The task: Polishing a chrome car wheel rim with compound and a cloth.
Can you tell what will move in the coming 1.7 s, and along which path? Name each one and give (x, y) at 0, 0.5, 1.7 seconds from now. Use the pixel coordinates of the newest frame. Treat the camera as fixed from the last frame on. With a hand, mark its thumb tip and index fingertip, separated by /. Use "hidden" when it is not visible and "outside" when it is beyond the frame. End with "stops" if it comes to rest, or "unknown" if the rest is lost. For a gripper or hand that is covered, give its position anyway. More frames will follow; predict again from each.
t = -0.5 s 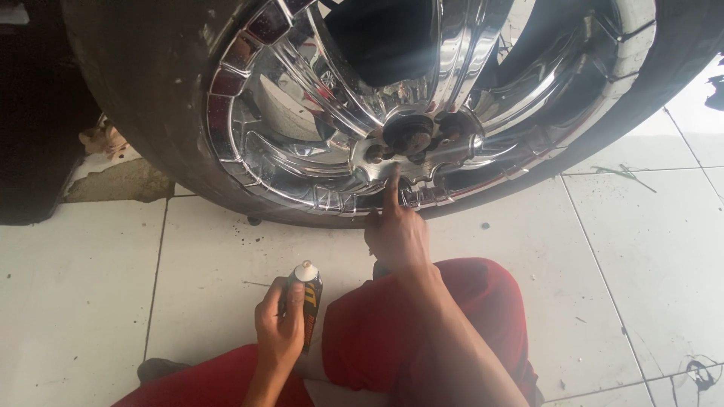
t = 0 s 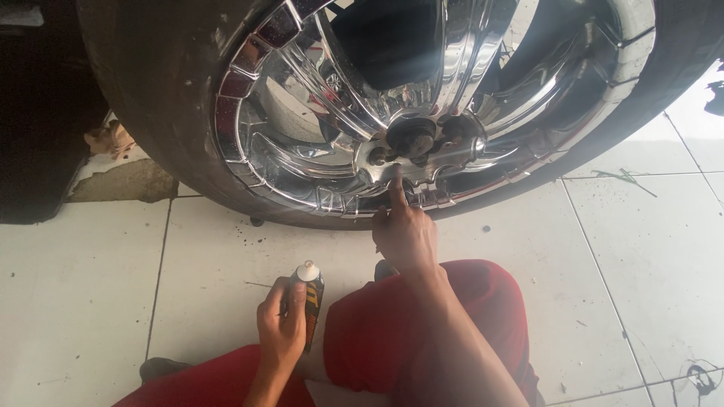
small dark polishing cloth: (379, 227) (352, 223) (348, 225)
right hand: (380, 213)/(400, 164) (345, 210)/(367, 154) (344, 193)/(362, 151)

